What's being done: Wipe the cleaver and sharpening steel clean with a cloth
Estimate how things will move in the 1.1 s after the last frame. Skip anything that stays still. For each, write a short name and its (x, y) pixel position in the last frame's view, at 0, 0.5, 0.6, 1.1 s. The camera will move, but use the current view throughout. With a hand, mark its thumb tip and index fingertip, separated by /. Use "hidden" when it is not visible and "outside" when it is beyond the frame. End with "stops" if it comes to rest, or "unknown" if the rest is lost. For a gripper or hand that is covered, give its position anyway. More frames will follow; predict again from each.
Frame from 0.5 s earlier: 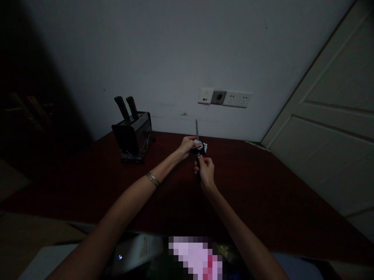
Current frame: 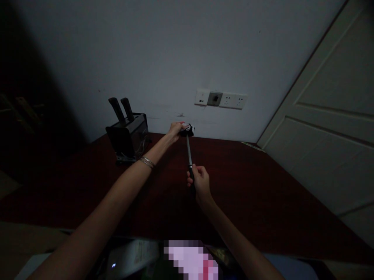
sharpening steel with black handle: (190, 158) (195, 138) (195, 137) (187, 141)
black and white cloth: (187, 130) (182, 143) (185, 150) (189, 158)
left hand: (185, 128)/(186, 121) (180, 141)/(182, 139) (185, 149)/(189, 146) (190, 158)/(192, 152)
right hand: (192, 164)/(193, 170) (197, 153)/(200, 155) (197, 152)/(199, 154) (192, 160)/(195, 159)

